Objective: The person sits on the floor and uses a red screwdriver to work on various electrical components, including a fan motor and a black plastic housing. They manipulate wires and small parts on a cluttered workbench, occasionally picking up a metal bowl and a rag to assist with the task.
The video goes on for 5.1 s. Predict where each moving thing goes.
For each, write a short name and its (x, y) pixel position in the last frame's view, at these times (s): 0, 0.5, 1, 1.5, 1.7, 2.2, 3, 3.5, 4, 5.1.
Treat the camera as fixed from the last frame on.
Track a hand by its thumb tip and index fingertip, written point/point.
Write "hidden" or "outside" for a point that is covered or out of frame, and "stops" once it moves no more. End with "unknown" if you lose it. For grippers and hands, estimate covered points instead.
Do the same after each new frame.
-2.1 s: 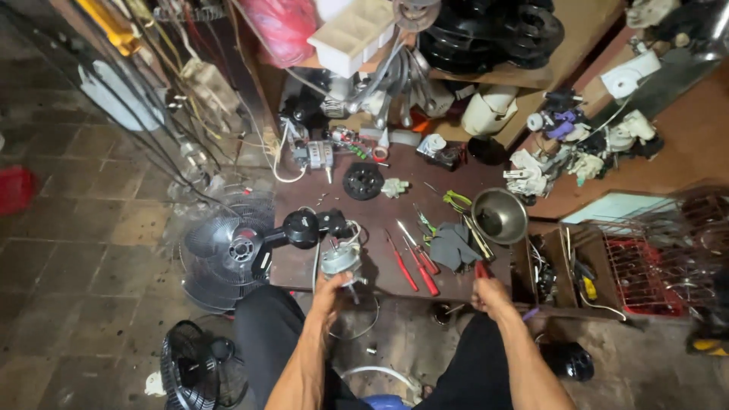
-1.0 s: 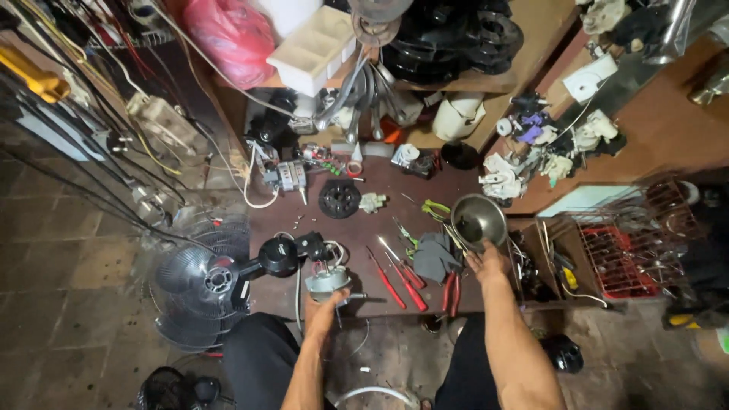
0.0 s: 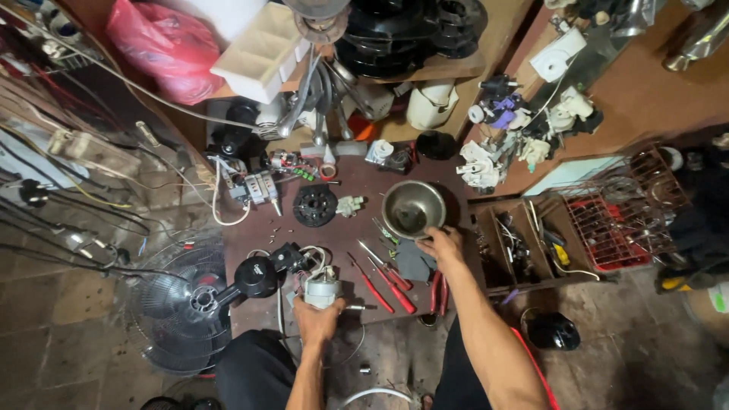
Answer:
silver fan motor: (320, 292) (320, 290) (321, 291) (319, 293) (326, 298) (343, 293) hidden hidden (345, 304) (377, 277)
metal bowl: (413, 211) (404, 204) (456, 214) (477, 204) stops
left hand: (341, 302)/(311, 295) (340, 300)/(308, 290) (339, 302)/(304, 290) (345, 303)/(305, 295) (356, 309)/(306, 304) (370, 315)/(321, 309) (255, 255)/(276, 255) unknown
right hand: (426, 229)/(431, 226) (416, 224)/(416, 223) (464, 233)/(466, 230) (509, 268)/(500, 271) (574, 347)/(570, 340) outside (441, 273)/(448, 260) (460, 261)/(460, 252) (483, 262)/(485, 248) (506, 260)/(524, 230)

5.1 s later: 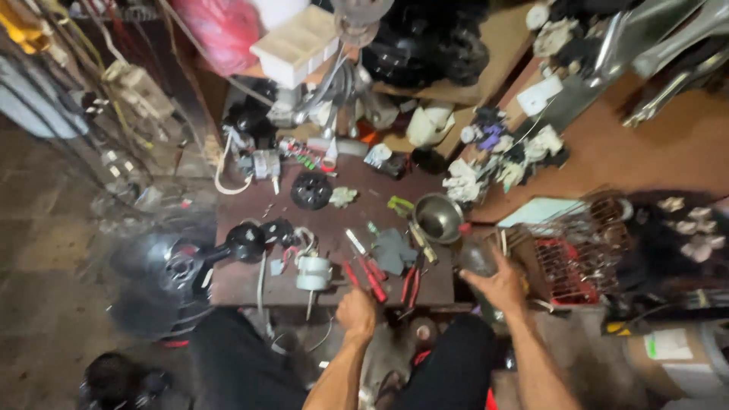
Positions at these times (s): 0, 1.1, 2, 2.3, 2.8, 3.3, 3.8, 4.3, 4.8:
clear plastic bottle with red cap: (478, 260) (528, 259) (523, 248) stops
left hand: (364, 299)/(363, 303) (450, 233)/(442, 233) (330, 327)/(331, 329) (335, 329)/(333, 330) stops
right hand: (464, 273)/(492, 244) (489, 247)/(492, 222) (484, 238)/(488, 233) (482, 237)/(487, 219) (483, 233)/(490, 221) (480, 233)/(488, 221) (483, 232)/(491, 224) (485, 235)/(488, 224) (481, 236)/(486, 228)

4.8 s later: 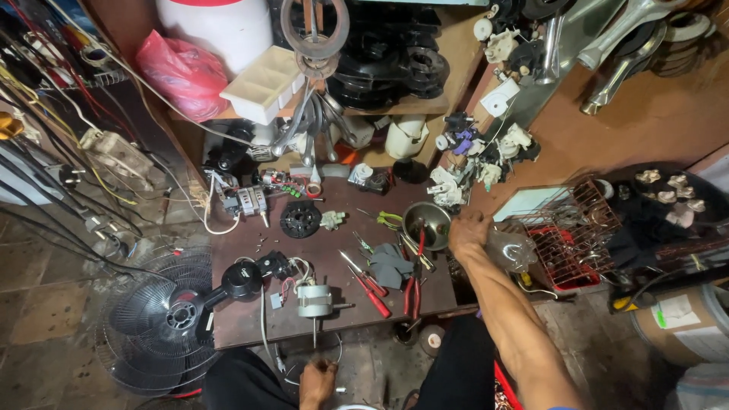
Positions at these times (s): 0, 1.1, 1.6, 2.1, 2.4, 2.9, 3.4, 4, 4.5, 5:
clear plastic bottle with red cap: (501, 246) (501, 247) (466, 231) (406, 177) (351, 173) stops
small thin red screwdriver: (421, 239) (421, 239) (421, 239) hidden hidden hidden (430, 223) (433, 226) (435, 228) (341, 297)
left hand: (334, 364)/(336, 369) (337, 365)/(335, 368) (342, 363)/(342, 365) (354, 361)/(348, 359) (338, 354)/(331, 351) (331, 340)/(326, 340) (342, 298)/(291, 293) (323, 327)/(305, 287) stops
right hand: (460, 245)/(463, 237) (459, 247)/(462, 231) (446, 241)/(474, 220) (389, 176)/(430, 154) (338, 179)/(366, 159) (406, 217)/(413, 218) (434, 227)/(440, 239) (450, 251)/(450, 246) (443, 250)/(443, 242) (364, 319)/(353, 306)

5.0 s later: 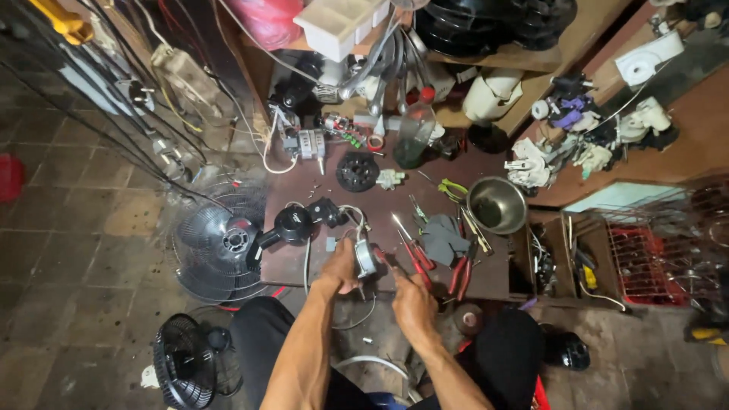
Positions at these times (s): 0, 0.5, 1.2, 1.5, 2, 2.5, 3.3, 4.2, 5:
silver fan motor: (364, 257) (365, 253) (363, 255) (363, 256) (363, 255) (362, 255) (371, 254) (369, 250) (358, 243)
small thin red screwdriver: (385, 261) (382, 256) (378, 262) (378, 260) (381, 258) (379, 257) hidden (390, 263) (426, 276)
left hand: (360, 291)/(351, 246) (364, 294)/(352, 248) (361, 288)/(349, 250) (363, 286)/(348, 250) (362, 290)/(349, 249) (366, 291)/(350, 246) (367, 284)/(358, 245) (368, 283)/(355, 247) (376, 244)/(347, 253)
right hand: (404, 288)/(395, 272) (387, 279)/(381, 261) (383, 275)/(383, 270) (379, 274)/(379, 269) (396, 283)/(390, 273) (387, 279)/(386, 270) (387, 243)/(389, 239) (396, 283)/(395, 274) (433, 290)/(433, 280)

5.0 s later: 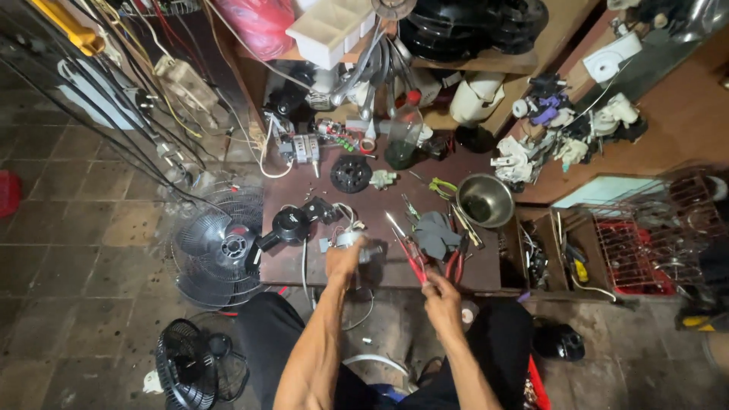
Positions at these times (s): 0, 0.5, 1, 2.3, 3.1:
small thin red screwdriver: (418, 271) (380, 277) hidden (372, 266) (460, 240)
left hand: (369, 242)/(341, 254) (354, 241)/(359, 243) (353, 239)/(361, 255) (344, 230)/(355, 254) (342, 231)/(350, 254)
right hand: (426, 285)/(425, 276) (387, 296)/(376, 276) (368, 277)/(366, 270) (374, 275)/(376, 268) (470, 258)/(466, 248)

